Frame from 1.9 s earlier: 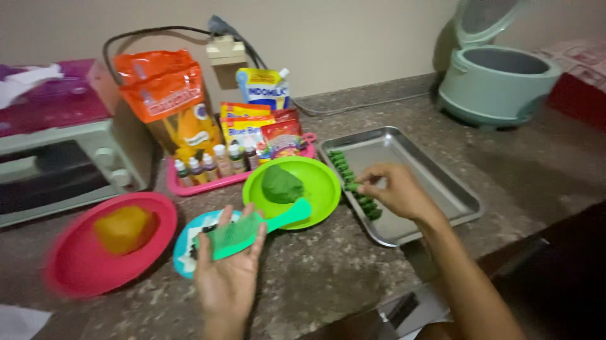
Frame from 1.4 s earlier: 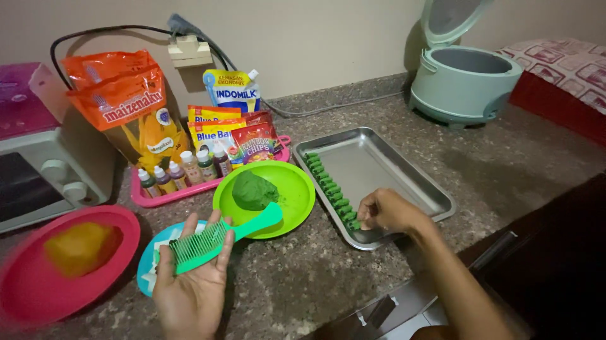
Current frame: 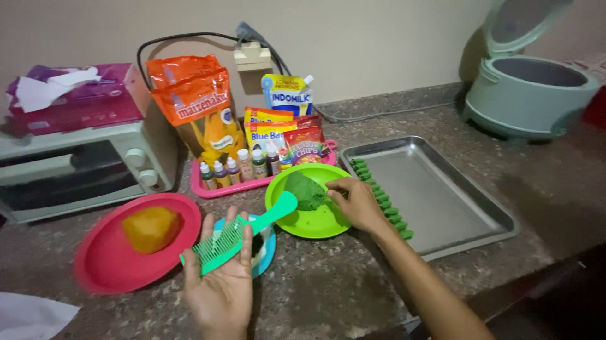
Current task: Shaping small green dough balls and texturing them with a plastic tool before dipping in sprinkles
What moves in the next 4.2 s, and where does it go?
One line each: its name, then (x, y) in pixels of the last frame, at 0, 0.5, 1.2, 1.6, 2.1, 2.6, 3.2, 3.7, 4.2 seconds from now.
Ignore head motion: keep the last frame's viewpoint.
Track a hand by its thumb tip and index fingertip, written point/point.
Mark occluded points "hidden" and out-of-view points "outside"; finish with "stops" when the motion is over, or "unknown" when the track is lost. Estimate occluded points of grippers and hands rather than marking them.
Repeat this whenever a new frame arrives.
left hand: (185, 248)/(212, 215) (173, 248)/(202, 217) (180, 247)/(208, 218) (176, 246)/(205, 215) (171, 249)/(201, 217) (170, 249)/(199, 217) (171, 250)/(201, 218) (177, 250)/(205, 221) (185, 248)/(211, 219)
right hand: (327, 192)/(325, 185) (321, 191)/(324, 192) (330, 191)/(328, 197) (342, 199)/(332, 199) (340, 202)/(332, 200) (334, 201)/(332, 202) (334, 208)/(331, 208) (345, 201)/(334, 200) (345, 201)/(339, 193)

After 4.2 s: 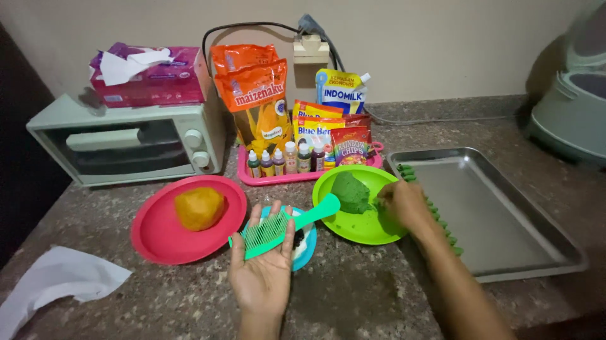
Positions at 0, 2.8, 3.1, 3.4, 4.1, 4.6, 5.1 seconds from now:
green plastic comb: (284, 227) (284, 233) (271, 231) (267, 223) (262, 223) (256, 236) (272, 228)
small green dough piece: (377, 202) hidden (262, 273) (258, 273) (248, 273) (242, 274) hidden
left hand: (234, 232)/(258, 207) (232, 243)/(271, 212) (225, 240)/(255, 208) (216, 242)/(232, 213) (216, 271)/(204, 226) (209, 237)/(236, 212) (214, 241)/(230, 205)
right hand: (386, 207)/(381, 197) (246, 234)/(228, 191) (233, 221)/(229, 177) (225, 242)/(208, 202) (200, 281)/(191, 231) (274, 208)/(268, 179) (200, 301)/(191, 245)

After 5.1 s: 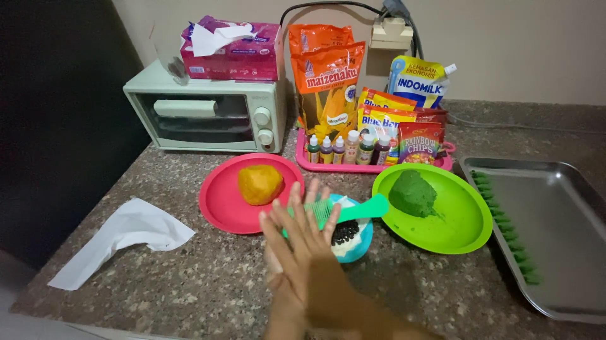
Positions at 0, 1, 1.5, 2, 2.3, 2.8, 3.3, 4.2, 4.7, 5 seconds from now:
green plastic comb: (333, 212) (355, 241) (354, 243) (339, 229) (345, 231) (351, 234) (355, 242) (346, 234) stops
small green dough piece: hidden hidden hidden (315, 220) (316, 218) (319, 228) (322, 227) (327, 226) (325, 230) (319, 226)
left hand: (276, 215)/(296, 183) (319, 213)/(355, 187) (326, 217)/(360, 197) (298, 211)/(323, 194) (297, 211)/(324, 191) (307, 215)/(335, 196) (319, 215)/(362, 199) (311, 215)/(334, 198) (306, 216)/(332, 197) (303, 215)/(331, 197)
right hand: (266, 270)/(261, 214) (323, 176)/(316, 144) (330, 174)/(325, 145) (341, 209)/(331, 211) (309, 226)/(309, 210) (316, 204)/(309, 182) (322, 181)/(322, 154) (337, 212)/(339, 212) (320, 244)/(317, 223) (320, 231)/(318, 222)

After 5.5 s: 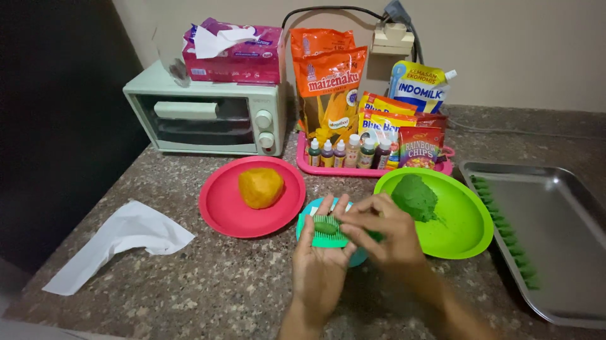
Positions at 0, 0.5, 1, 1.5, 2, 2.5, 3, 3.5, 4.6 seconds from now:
green plastic comb: (341, 233) (345, 235) (345, 235) (346, 237) (352, 239) (352, 239) (354, 239) (353, 240) (338, 231)
left hand: (307, 217)/(331, 197) (306, 218)/(332, 198) (307, 216)/(334, 198) (311, 217)/(339, 202) (315, 218)/(342, 203) (316, 218)/(343, 203) (315, 217)/(345, 204) (316, 217)/(344, 204) (300, 216)/(325, 198)
right hand: (342, 227)/(336, 215) (325, 239)/(325, 215) (332, 238)/(334, 221) (339, 238)/(344, 224) (338, 239)/(341, 224) (341, 236)/(342, 228) (333, 242)/(339, 225) (345, 233)/(346, 224) (333, 237)/(332, 231)

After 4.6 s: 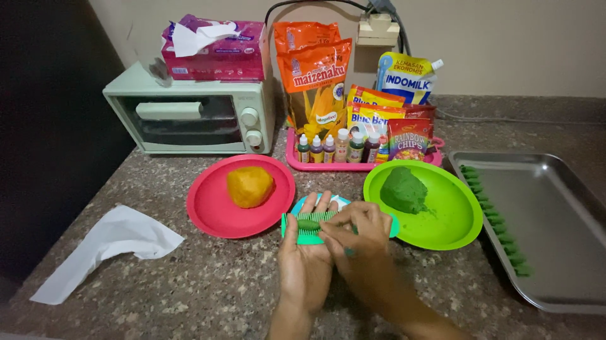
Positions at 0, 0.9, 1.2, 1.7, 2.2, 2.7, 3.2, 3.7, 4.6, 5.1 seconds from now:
green plastic comb: (327, 228) (340, 228) (344, 228) (338, 238) (340, 242) (319, 252) (315, 253) (304, 254) (303, 253) (311, 254)
small green dough piece: (308, 225) (309, 224) (311, 224) (318, 228) (313, 228) (293, 233) (288, 234) (276, 232) (278, 232) (286, 233)
left hand: (287, 214)/(313, 195) (289, 214)/(316, 195) (292, 214)/(321, 196) (301, 215)/(330, 202) (299, 214)/(329, 204) (283, 212)/(316, 213) (280, 214)/(312, 216) (269, 213)/(302, 216) (271, 212)/(305, 217) (278, 213)/(312, 218)
right hand: (322, 234)/(320, 228) (412, 178)/(407, 178) (399, 178)/(400, 172) (333, 229)/(333, 231) (341, 219)/(343, 210) (345, 215)/(340, 213) (338, 221)/(335, 218) (345, 213)/(340, 210) (321, 224)/(320, 222) (322, 212)/(319, 211)

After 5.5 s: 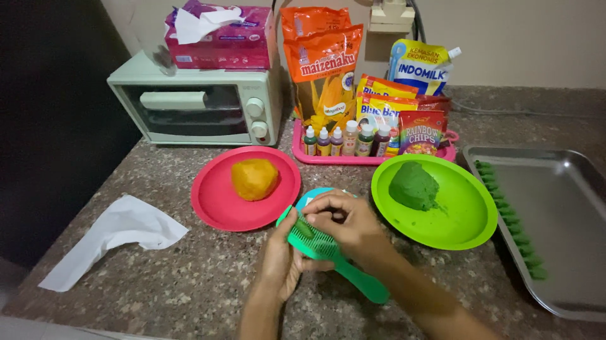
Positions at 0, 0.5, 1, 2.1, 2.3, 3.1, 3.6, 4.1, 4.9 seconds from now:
green plastic comb: (329, 251) (319, 243) (286, 233) (304, 243) (316, 242) (302, 237) (321, 237) (335, 236) (402, 246)
small green dough piece: (304, 229) (302, 225) (254, 219) (276, 226) (289, 224) hidden hidden hidden (391, 232)
left hand: (297, 210)/(328, 212) (295, 207)/(321, 207) (241, 203)/(281, 201) (263, 204)/(303, 208) (275, 204)/(309, 209) (289, 211)/(312, 216) (286, 211)/(307, 210) (294, 209)/(323, 208) (362, 217)/(393, 211)
right hand: (308, 220)/(305, 215) (305, 229)/(298, 216) (328, 201)/(324, 197) (327, 213)/(327, 215) (322, 201)/(324, 202) (299, 228)/(303, 233) (296, 227)/(295, 221) (308, 223)/(309, 217) (405, 242)/(402, 229)

